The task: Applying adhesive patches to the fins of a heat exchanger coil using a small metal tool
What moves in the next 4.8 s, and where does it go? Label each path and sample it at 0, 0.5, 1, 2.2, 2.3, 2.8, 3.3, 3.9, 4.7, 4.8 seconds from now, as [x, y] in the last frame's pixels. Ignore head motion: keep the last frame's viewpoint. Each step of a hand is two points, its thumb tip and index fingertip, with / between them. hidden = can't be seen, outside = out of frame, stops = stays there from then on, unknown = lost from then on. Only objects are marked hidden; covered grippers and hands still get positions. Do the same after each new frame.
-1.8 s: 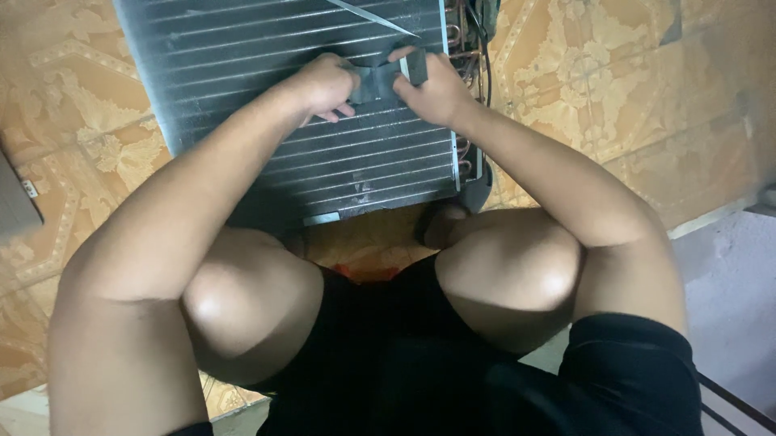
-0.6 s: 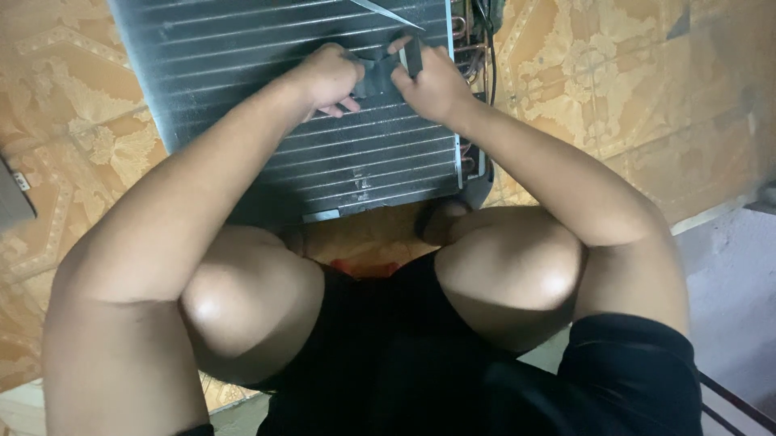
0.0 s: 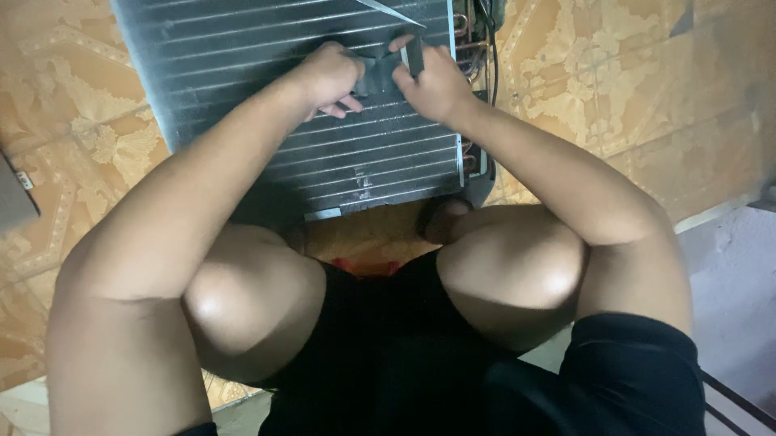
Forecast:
flat grey metal scraper: [366, 75] [369, 73] [378, 73] [369, 75] [369, 76] [347, 41] [335, 58] [351, 70] [342, 71] [341, 70]
bent metal scraper with bright band: [410, 57] [412, 54] [411, 55] [407, 56] [407, 56] [453, 37] [451, 52] [431, 55] [449, 98] [451, 95]
left hand: [360, 66]/[357, 60] [365, 68]/[368, 65] [376, 64]/[386, 69] [361, 62]/[362, 64] [362, 62]/[354, 56] [343, 38]/[349, 29] [339, 76]/[345, 62] [346, 81]/[352, 75] [340, 64]/[354, 51] [341, 62]/[351, 57]
right hand: [403, 65]/[391, 47] [401, 63]/[390, 47] [401, 65]/[387, 50] [394, 69]/[400, 98] [396, 74]/[402, 100] [440, 43]/[434, 33] [448, 69]/[458, 71] [446, 58]/[448, 46] [425, 73]/[436, 57] [425, 73]/[436, 64]

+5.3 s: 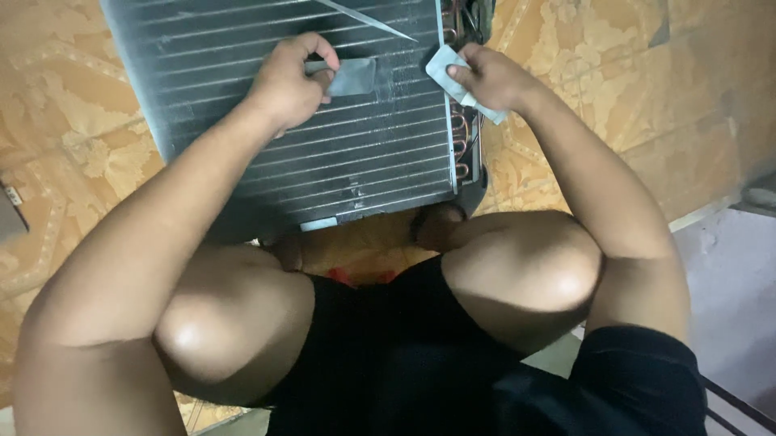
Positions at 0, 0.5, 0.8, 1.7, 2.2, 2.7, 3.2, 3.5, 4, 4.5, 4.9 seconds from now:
flat grey metal scraper: [342, 78] [359, 83] [364, 97] [352, 92] [351, 104] [364, 116] [353, 95] stops
bent metal scraper with bright band: [466, 87] [455, 99] [446, 104] [435, 95] [419, 109] [423, 88] [433, 51] [422, 60] [447, 61] [462, 61] [464, 57]
left hand: [327, 71]/[335, 67] [344, 88]/[356, 84] [341, 114]/[367, 111] [343, 99]/[346, 114] [344, 107]/[348, 113] [363, 123]/[364, 114] [378, 179]/[394, 136] [399, 318]/[427, 331] [397, 252]/[416, 269] [261, 227]/[270, 234] [345, 326]/[358, 339]
right hand: [449, 70]/[458, 75] [434, 86]/[443, 88] [430, 89]/[437, 74] [422, 81]/[417, 81] [406, 103]/[404, 92] [410, 80]/[411, 76] [415, 79]/[435, 33] [412, 90]/[419, 44] [449, 87]/[454, 31] [466, 90]/[474, 34] [467, 89]/[475, 32]

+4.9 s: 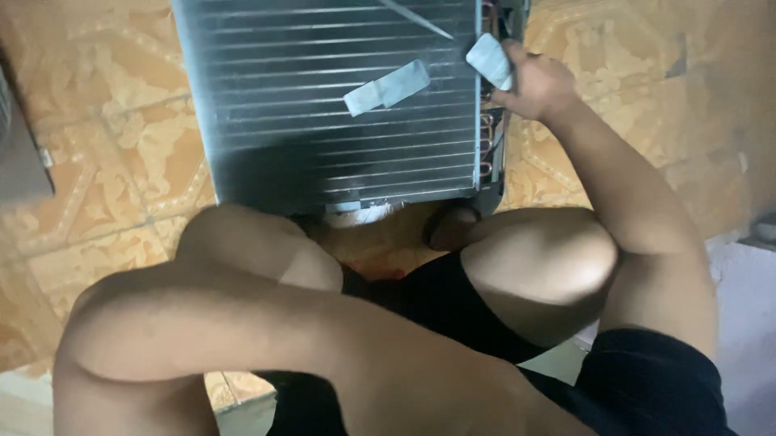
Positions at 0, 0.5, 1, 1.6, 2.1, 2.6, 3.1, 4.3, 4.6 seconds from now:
bent metal scraper with bright band: [493, 65] [487, 76] [490, 84] [476, 60] [491, 21] [518, 45] [489, 81] [507, 72] [504, 74]
thin metal tweezers: [413, 17] [413, 17] [413, 17] [413, 17] [413, 17] outside [435, 57] [401, 40] [381, 29]
left hand: [381, 279]/[391, 293] [526, 403]/[532, 421] [362, 130]/[347, 123] [356, 139]/[342, 119] [405, 23]/[410, 1] [409, 12]/[407, 7] [419, 72]/[402, 89] [387, 50]/[372, 49] [368, 43]/[353, 36]
right hand: [494, 95]/[506, 43] [483, 107]/[494, 51] [483, 114]/[495, 63] [479, 89]/[489, 63] [480, 45]/[509, 26] [526, 80]/[530, 36] [487, 117]/[506, 79] [505, 109]/[518, 68] [504, 108]/[517, 72]

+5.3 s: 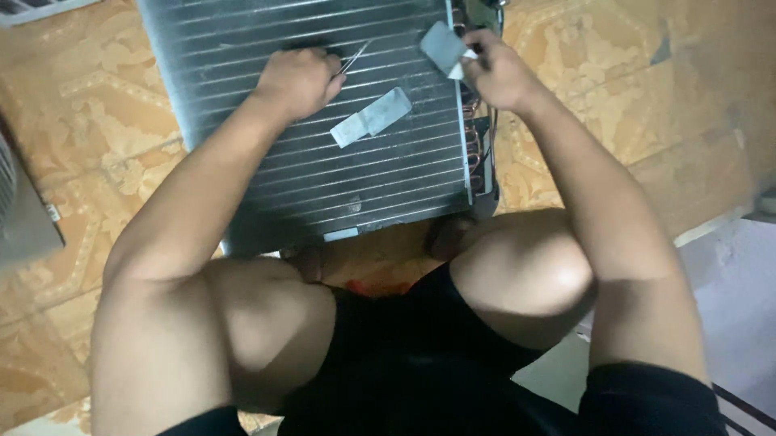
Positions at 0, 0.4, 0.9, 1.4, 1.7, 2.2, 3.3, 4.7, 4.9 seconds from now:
flat grey metal scraper: [371, 117] [371, 117] [371, 117] [377, 116] [379, 114] [377, 114] [380, 118] [361, 88] [361, 89]
bent metal scraper with bright band: [449, 53] [395, 23] [377, 36] stops
thin metal tweezers: [348, 63] [344, 70] [404, 103] [470, 62] [462, 70] [467, 66] [465, 66] [456, 75] [457, 75]
left hand: [343, 79]/[330, 74] [349, 62]/[340, 80] [382, 85]/[397, 78] [383, 117]/[362, 107] [384, 140]/[364, 105] [372, 134]/[361, 103] [369, 135]/[370, 104] [357, 108]/[363, 83] [357, 108]/[362, 85]
right hand: [469, 64]/[463, 43] [411, 27]/[407, 16] [385, 103]/[371, 60] [445, 55]/[460, 82] [438, 83]/[437, 76] [438, 77]/[437, 61] [438, 84]/[433, 63] [439, 95]/[430, 81] [439, 94]/[429, 80]

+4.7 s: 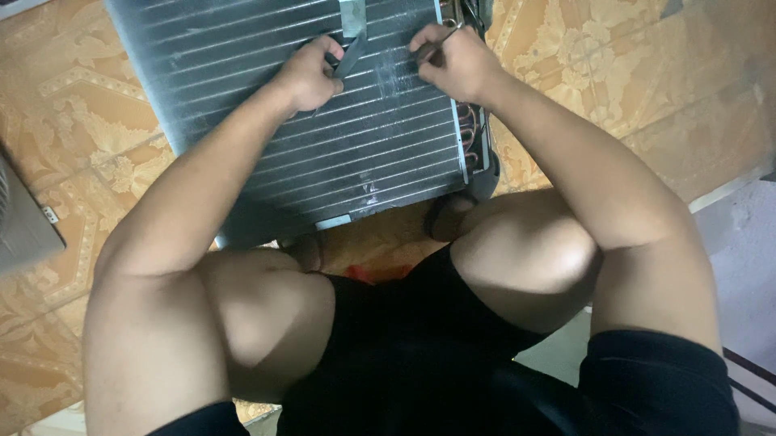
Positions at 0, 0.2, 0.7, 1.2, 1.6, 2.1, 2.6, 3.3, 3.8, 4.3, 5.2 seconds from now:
flat grey metal scraper: [343, 65] [344, 66] [344, 68] [357, 78] [363, 74] [359, 80] [358, 78] [359, 81] [356, 81] [353, 82] [371, 76]
left hand: [339, 87]/[344, 60] [339, 88]/[343, 62] [340, 91]/[342, 62] [355, 90]/[364, 66] [362, 85]/[370, 72] [357, 85]/[368, 75] [358, 80]/[369, 76] [355, 90]/[365, 68] [352, 90]/[366, 73] [348, 89]/[363, 80] [364, 88]/[379, 75]
right hand: [425, 68]/[414, 53] [425, 67]/[414, 51] [426, 66]/[414, 51] [422, 61]/[419, 59] [417, 53]/[412, 52] [416, 41]/[410, 31] [416, 66]/[406, 55] [412, 60]/[402, 51] [417, 57]/[389, 27] [413, 59]/[402, 25] [412, 60]/[398, 43]

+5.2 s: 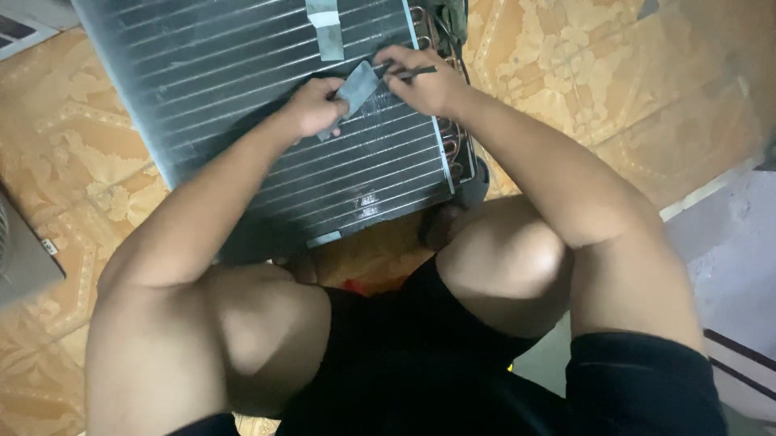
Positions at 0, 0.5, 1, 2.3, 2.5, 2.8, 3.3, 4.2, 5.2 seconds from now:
flat grey metal scraper: [349, 97] [342, 98] [335, 101] [335, 108] [335, 110] [335, 110] [338, 97] [280, 104] [344, 146]
thin metal tweezers: [409, 73] [408, 67] [412, 73] [414, 78] [410, 74] [410, 70] [415, 35] [368, 47] [407, 76]
left hand: [344, 108]/[359, 94] [339, 110]/[351, 96] [330, 117]/[343, 102] [322, 129]/[339, 110] [324, 130]/[339, 108] [325, 129]/[339, 109] [329, 104]/[326, 87] [251, 92]/[266, 77] [353, 144]/[346, 151]
right hand: [388, 79]/[373, 63] [387, 75]/[366, 58] [389, 90]/[384, 85] [392, 100]/[388, 94] [390, 96]/[388, 92] [387, 97]/[403, 100] [401, 54]/[394, 45] [352, 57]/[384, 71] [375, 87]/[371, 86]

